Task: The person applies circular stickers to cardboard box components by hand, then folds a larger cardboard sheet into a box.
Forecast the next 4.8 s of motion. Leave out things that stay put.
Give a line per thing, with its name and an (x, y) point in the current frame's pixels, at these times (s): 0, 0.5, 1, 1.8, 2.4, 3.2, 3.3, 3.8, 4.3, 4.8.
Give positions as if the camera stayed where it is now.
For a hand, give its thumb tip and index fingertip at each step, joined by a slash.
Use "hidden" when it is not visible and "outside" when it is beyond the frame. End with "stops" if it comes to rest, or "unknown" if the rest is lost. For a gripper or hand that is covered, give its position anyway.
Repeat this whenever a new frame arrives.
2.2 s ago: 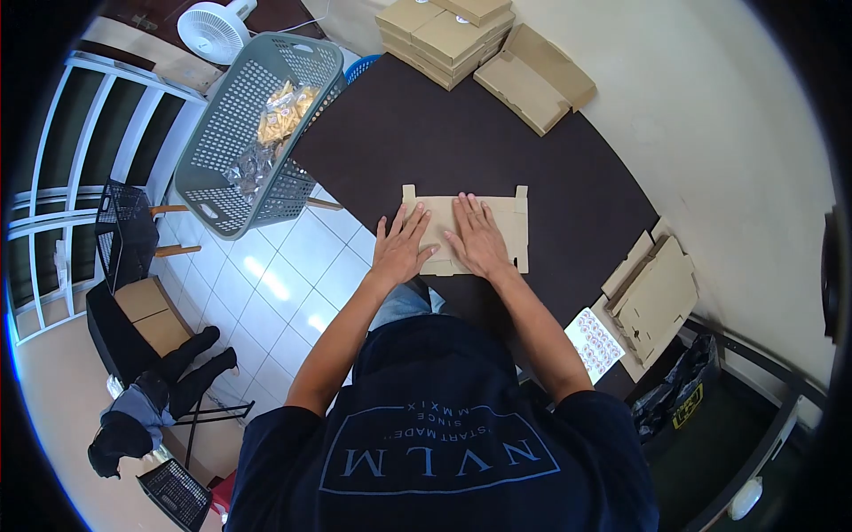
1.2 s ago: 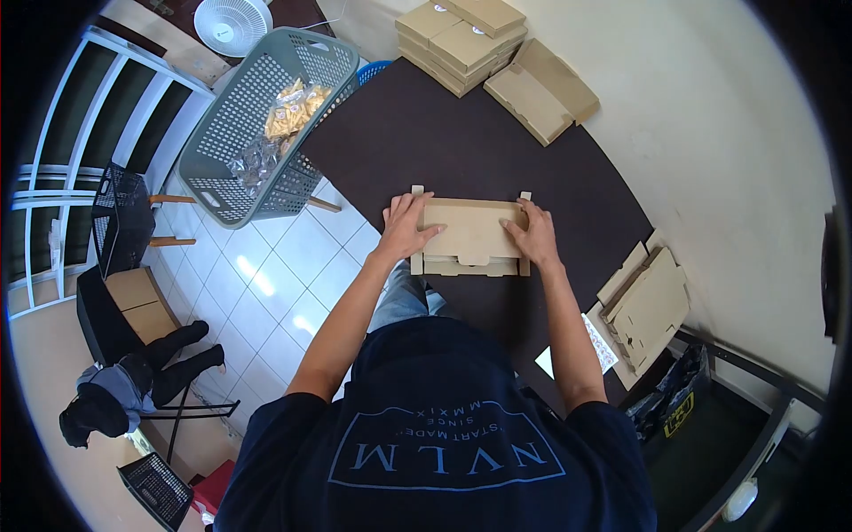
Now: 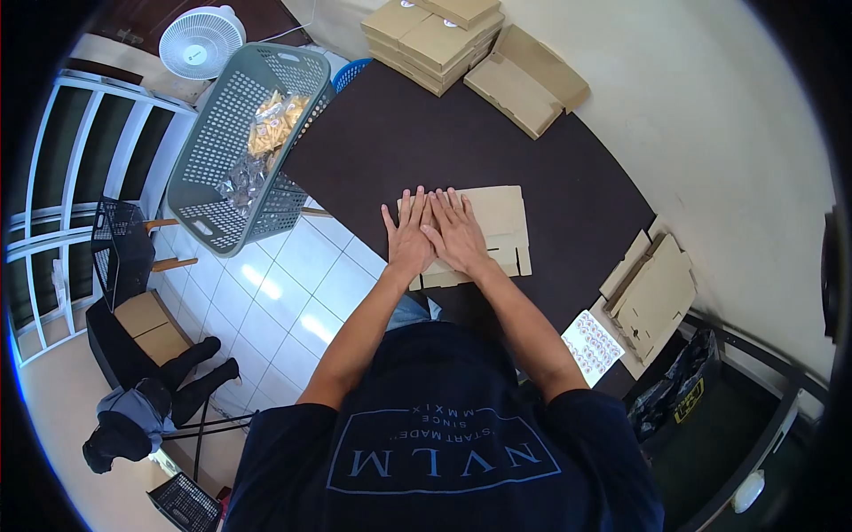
left hand: (434, 228)/(428, 195) (444, 224)/(426, 191) (433, 220)/(432, 196) (477, 202)/(477, 170) (477, 199)/(481, 168) (487, 185)/(494, 166) (490, 178)/(496, 160) (474, 162)/(466, 138) (416, 209)/(408, 191) (409, 203)/(407, 182)
right hand: (425, 225)/(438, 194) (486, 215)/(499, 187) (524, 203)/(525, 189) (493, 182)/(500, 166) (481, 185)/(493, 164) (487, 217)/(499, 196) (487, 216)/(499, 195) (490, 214)/(500, 197) (427, 191)/(427, 182) (421, 200)/(427, 191)

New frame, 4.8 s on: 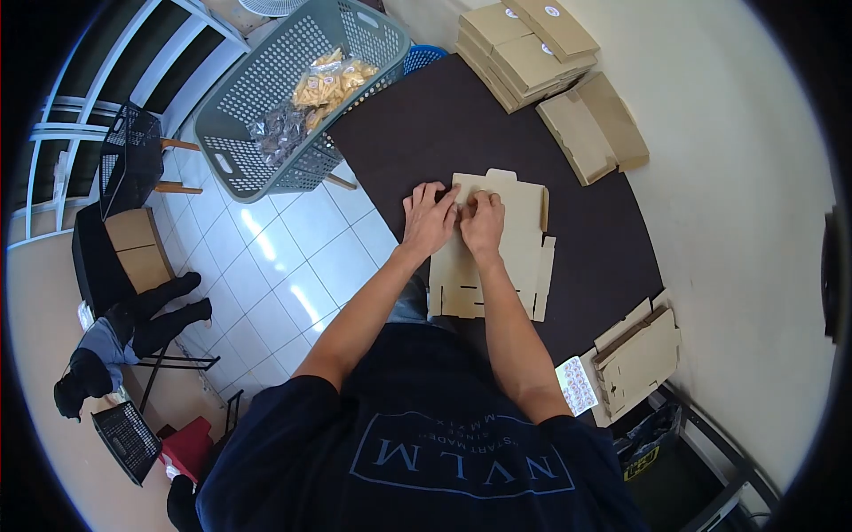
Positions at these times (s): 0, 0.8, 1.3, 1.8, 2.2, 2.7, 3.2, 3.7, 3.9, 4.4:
brown cardboard box blank: (493, 247) (491, 247) (489, 244) (491, 246) (492, 247) (492, 247) (494, 269) stops
left hand: (451, 209)/(456, 187) (460, 205)/(455, 178) (443, 227)/(446, 209) (479, 209)/(486, 179) (480, 206)/(484, 179) (446, 200)/(439, 182) (445, 251)/(465, 231) (457, 277)/(464, 244) (460, 276)/(467, 242) (462, 267)/(483, 229)
right hand: (462, 209)/(471, 202) (470, 215)/(474, 212) (511, 190)/(514, 165) (494, 207)/(494, 183) (520, 202)/(520, 179) (551, 218)/(554, 205) (552, 267)/(548, 243) (458, 252)/(475, 227) (467, 257)/(482, 229) (530, 260)/(548, 236)

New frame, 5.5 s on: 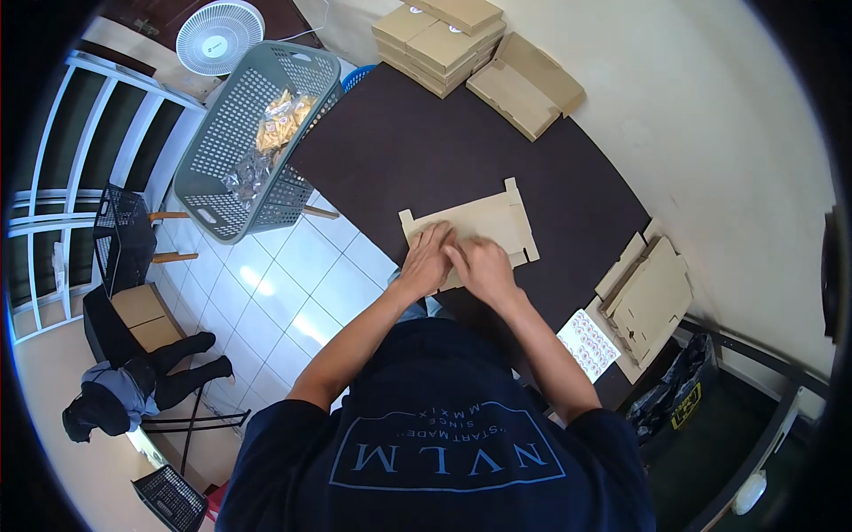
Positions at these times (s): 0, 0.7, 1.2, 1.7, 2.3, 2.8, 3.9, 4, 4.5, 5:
brown cardboard box blank: (470, 239) (469, 240) (474, 240) (472, 242) (461, 221) (464, 215) (471, 216) stops
left hand: (452, 262)/(452, 230) (460, 261)/(454, 229) (436, 242)/(436, 204) (440, 220)/(435, 214) (367, 182)/(370, 190) (427, 256)/(419, 250) (409, 260)/(418, 250) (410, 264)/(421, 253) (431, 287)/(433, 262) (415, 264)/(425, 242)
right hand: (449, 256)/(460, 247) (489, 225)/(500, 196) (539, 230)/(534, 209) (535, 224)/(540, 213) (504, 165)/(519, 171) (524, 223)/(531, 219) (528, 260)/(522, 256) (522, 261)/(519, 256) (499, 269)/(500, 260) (488, 292)/(491, 271)

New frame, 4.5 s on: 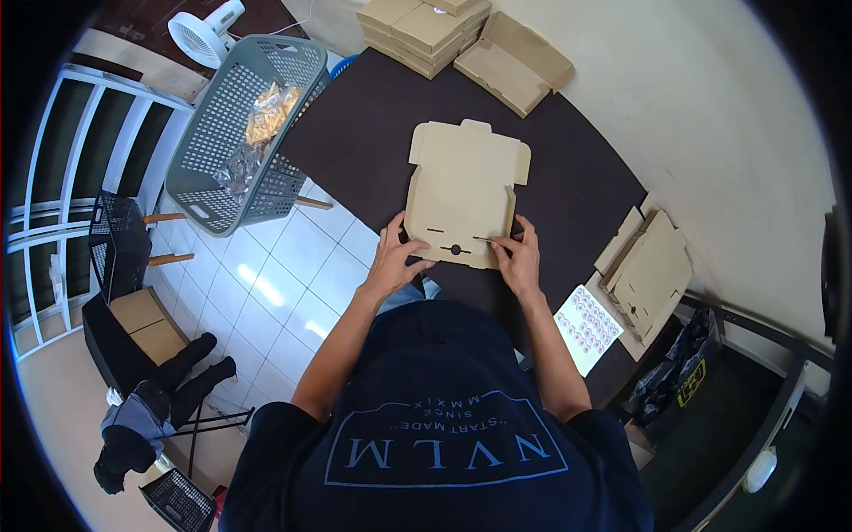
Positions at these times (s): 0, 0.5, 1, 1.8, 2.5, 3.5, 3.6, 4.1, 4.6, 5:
left hand: (427, 267)/(428, 241) (409, 243)/(419, 221) (414, 226)/(416, 219) (420, 234)/(422, 227) (428, 220)/(422, 213) (435, 232)/(437, 210) (444, 248)/(452, 230) (451, 243)/(451, 240) (434, 240)/(432, 237) (423, 239)/(424, 239)
right hand: (496, 245)/(496, 236) (486, 269)/(487, 248) (491, 263)/(490, 256) (492, 260)/(492, 254) (492, 239)/(498, 230) (494, 246)/(493, 236) (487, 244)/(486, 232) (474, 240)/(470, 238) (497, 244)/(495, 245) (503, 253)/(500, 251)

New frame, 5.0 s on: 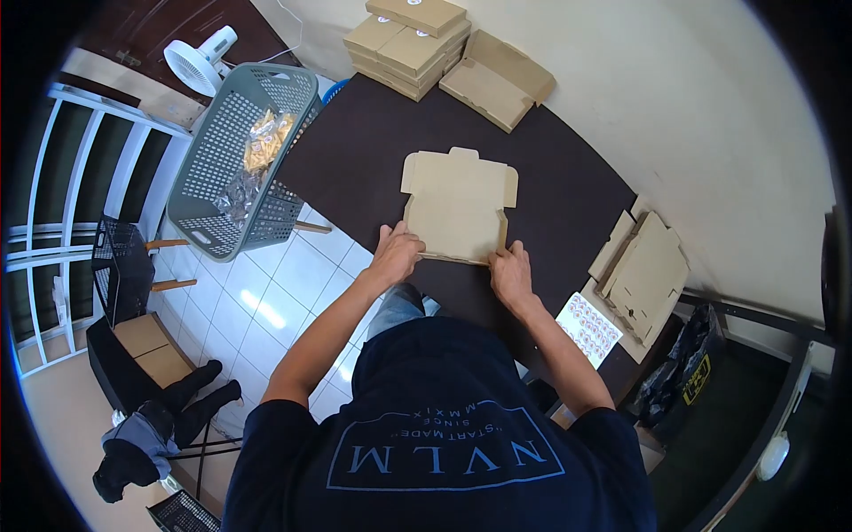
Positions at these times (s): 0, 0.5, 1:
left hand: (418, 258)/(419, 257) (440, 267)/(442, 261) (414, 201)/(409, 201)
right hand: (497, 266)/(494, 265) (476, 265)/(475, 264) (510, 213)/(513, 219)

